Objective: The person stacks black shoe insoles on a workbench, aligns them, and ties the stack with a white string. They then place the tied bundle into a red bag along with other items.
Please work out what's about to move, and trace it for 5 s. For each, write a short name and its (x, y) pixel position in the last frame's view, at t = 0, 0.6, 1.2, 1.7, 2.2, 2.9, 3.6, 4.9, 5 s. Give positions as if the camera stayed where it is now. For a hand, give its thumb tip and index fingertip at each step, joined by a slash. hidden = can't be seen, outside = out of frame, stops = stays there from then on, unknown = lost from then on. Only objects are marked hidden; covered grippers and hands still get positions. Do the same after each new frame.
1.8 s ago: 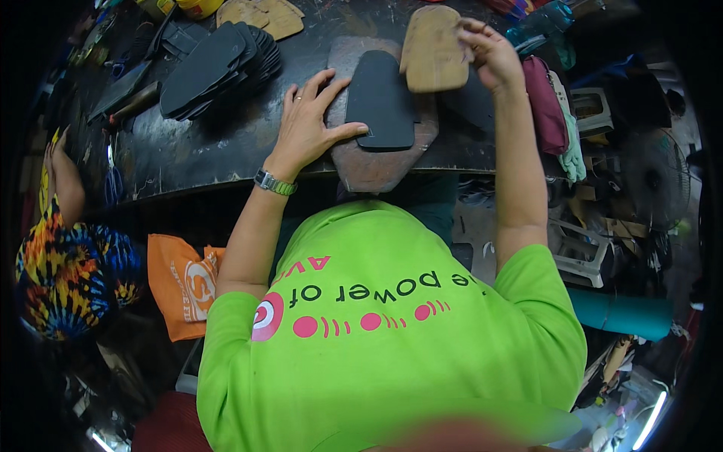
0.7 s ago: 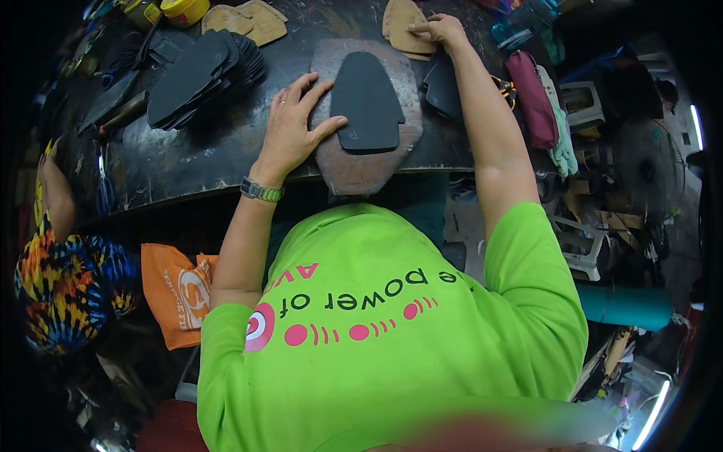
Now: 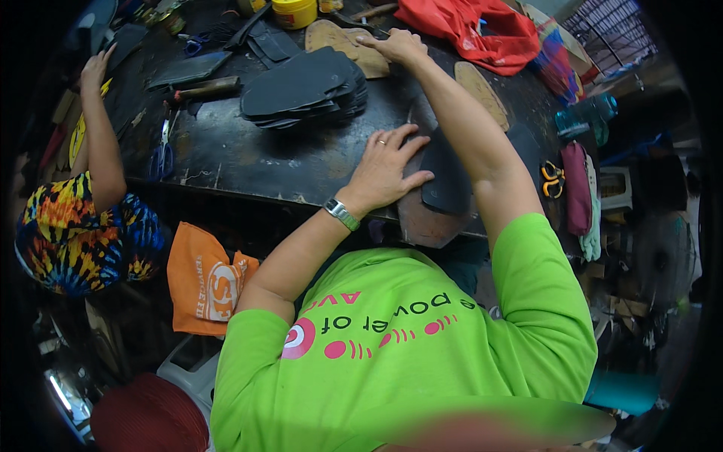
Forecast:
stack of brown cardboard templates: (482, 95) (482, 95) (482, 95) (482, 95) (482, 95) (482, 95) (494, 92) (530, 134) (527, 130)
left hand: (428, 176)/(425, 139) (428, 172)/(424, 136) (427, 170)/(426, 135) (428, 169)/(428, 135) (430, 170)/(425, 134) (427, 160)/(424, 128) (464, 88)/(444, 59) (445, 112)/(445, 91) (436, 106)/(434, 86)
right hand: (356, 44)/(392, 38) (349, 52)/(376, 37) (392, 39)/(394, 30) (474, 70)/(487, 56) (335, 52)/(365, 33) (471, 66)/(476, 51) (473, 91)/(487, 85) (443, 116)/(450, 82) (462, 124)/(471, 85)

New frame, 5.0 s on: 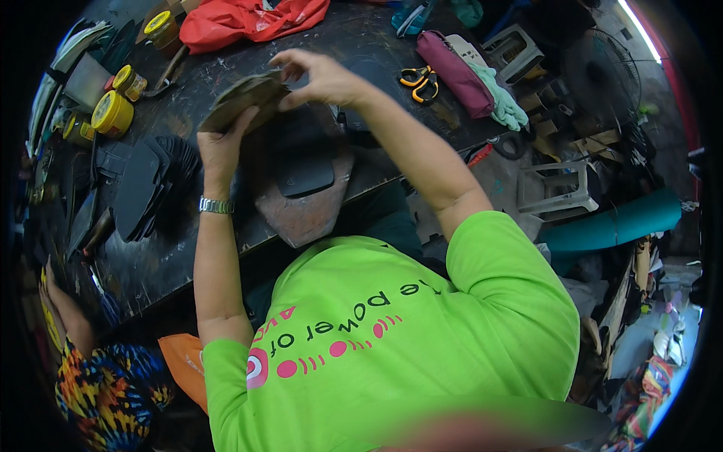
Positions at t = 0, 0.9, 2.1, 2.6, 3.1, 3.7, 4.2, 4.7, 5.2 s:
stack of brown cardboard templates: (244, 101) (218, 103) (216, 106) (222, 106) (235, 48) (244, 66) (208, 86) (215, 86) (218, 87)
pale cardboard template: (464, 50) (460, 52) outside hidden hidden hidden hidden hidden hidden
left hand: (251, 112)/(240, 97) (221, 112)/(219, 107) (217, 107)/(222, 100) (237, 105)/(237, 94) (246, 66)/(232, 49) (256, 70)/(225, 44) (202, 83)/(200, 85) (220, 98)/(176, 91) (221, 97)/(186, 82)
right hand: (282, 108)/(271, 68) (464, 64)/(480, 61) outside (287, 86)/(274, 74) (264, 51)/(258, 35) (255, 67)/(250, 49) (354, 35)/(362, 21) outside outside

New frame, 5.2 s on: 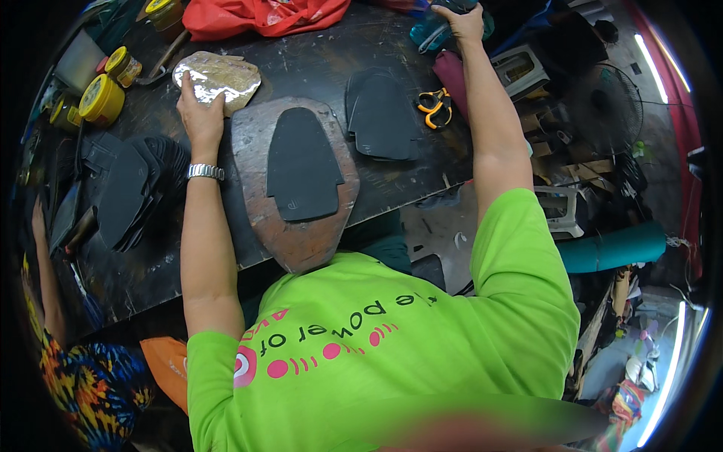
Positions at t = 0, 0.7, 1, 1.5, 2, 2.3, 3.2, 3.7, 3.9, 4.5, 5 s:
teal water bottle: (441, 24) (496, 50) (495, 50) (497, 52) (449, 156) (437, 236) (497, 240) (505, 179) (492, 178) (471, 175) hidden
left hand: (222, 92)/(186, 71) (221, 94)/(206, 73) (219, 95)/(206, 76) (226, 80)/(213, 58) (417, 177)/(404, 83) (381, 256)/(391, 180) (433, 278)/(443, 243) (403, 277)/(410, 250) (400, 272)/(404, 246) (397, 269)/(397, 243) (394, 271)/(394, 245)
right hand: (433, 6)/outside (488, 40)/(521, 40) (501, 32)/(520, 34) (494, 33)/(526, 31) (454, 114)/(453, 19) (418, 185)/(402, 102) (521, 233)/(522, 215) (510, 180)/(517, 183) (493, 173)/(508, 169) (464, 174)/(474, 164) (458, 181)/(458, 175)

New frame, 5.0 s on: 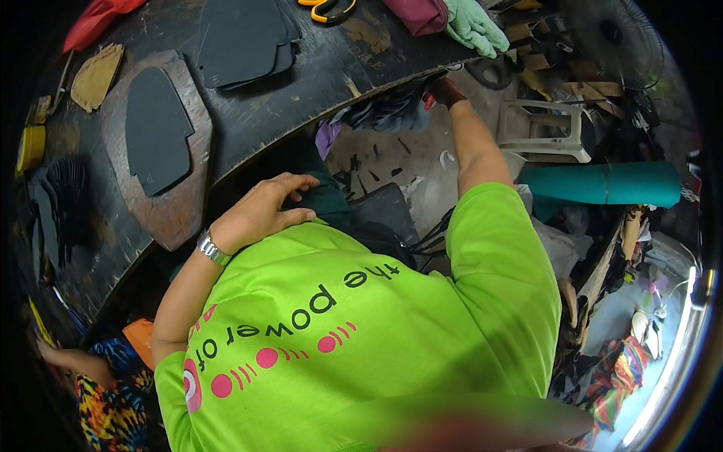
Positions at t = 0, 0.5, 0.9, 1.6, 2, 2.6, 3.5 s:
left hand: (313, 218)/(315, 184) (306, 242)/(318, 192) (172, 218)/(166, 179) (148, 200)/(138, 176) (153, 193)/(148, 183) stops
right hand: (429, 91)/(430, 84) (520, 78)/(512, 73) (414, 3)/outside outside outside outside outside

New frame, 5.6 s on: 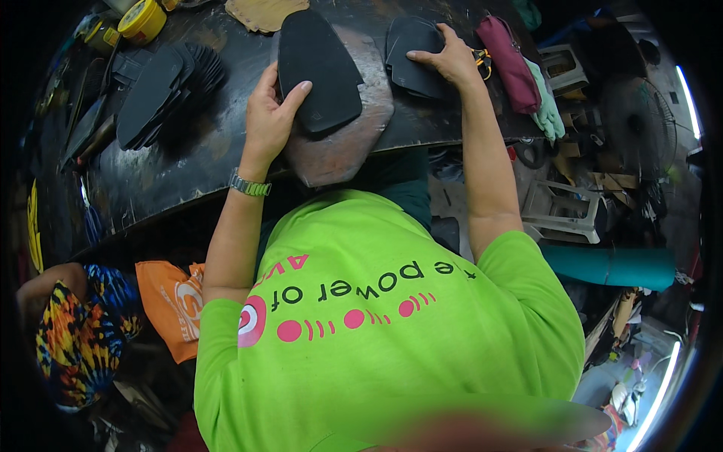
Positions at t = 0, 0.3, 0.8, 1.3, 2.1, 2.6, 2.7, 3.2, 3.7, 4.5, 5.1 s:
thin stack of black insoles: (319, 72) (317, 73) (320, 71) (320, 61) (317, 80) (319, 99) (318, 99) (335, 82) (326, 77) stops
stack of black insoles: (416, 56) (420, 62) (429, 46) (336, 48) (318, 80) (320, 99) (319, 99) (337, 86) (328, 80) stops
thick stack of black insoles: (156, 95) (156, 95) (156, 95) (156, 95) (156, 95) (156, 95) (156, 95) (156, 95) (156, 94) (134, 109) (151, 99)
left hand: (307, 82)/(299, 59) (305, 80)/(298, 60) (301, 74)/(301, 58) (302, 104)/(294, 49) (307, 105)/(259, 55) (319, 122)/(276, 77) (321, 117)/(285, 74) (126, 108)/(109, 103) (145, 119)/(123, 116) (142, 128)/(120, 119) (142, 129)/(120, 120)
right hand: (407, 56)/(437, 26) (418, 47)/(443, 32) (439, 28)/(440, 16) (349, 59)/(365, 4) (352, 92)/(358, 47) (357, 112)/(347, 78) (355, 111)/(342, 82) (356, 75)/(356, 42) (191, 95)/(204, 57) (163, 143)/(143, 92) (176, 129)/(198, 67)

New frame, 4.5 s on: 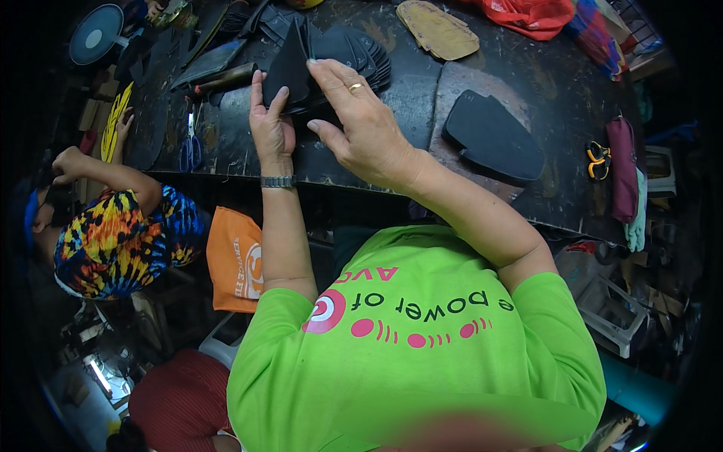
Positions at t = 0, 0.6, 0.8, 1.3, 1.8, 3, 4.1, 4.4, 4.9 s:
thick stack of black insoles: (291, 70) (309, 67) (311, 67) (304, 65) (309, 69) (302, 116) (367, 126) (489, 127) (498, 149)
left hand: (286, 89)/(261, 69) (285, 91)/(261, 70) (284, 91)/(261, 70) (283, 91)/(262, 70) (283, 91)/(261, 71) (280, 141)/(226, 116) (332, 134)/(322, 102) (445, 153)/(439, 113) (481, 153)/(465, 91)
right hand: (319, 121)/(317, 62) (332, 111)/(367, 60) (336, 103)/(366, 68) (320, 134)/(340, 60) (335, 113)/(354, 65) (331, 131)/(329, 88) (407, 116)/(398, 56) (507, 137)/(498, 88) (522, 160)/(531, 113)

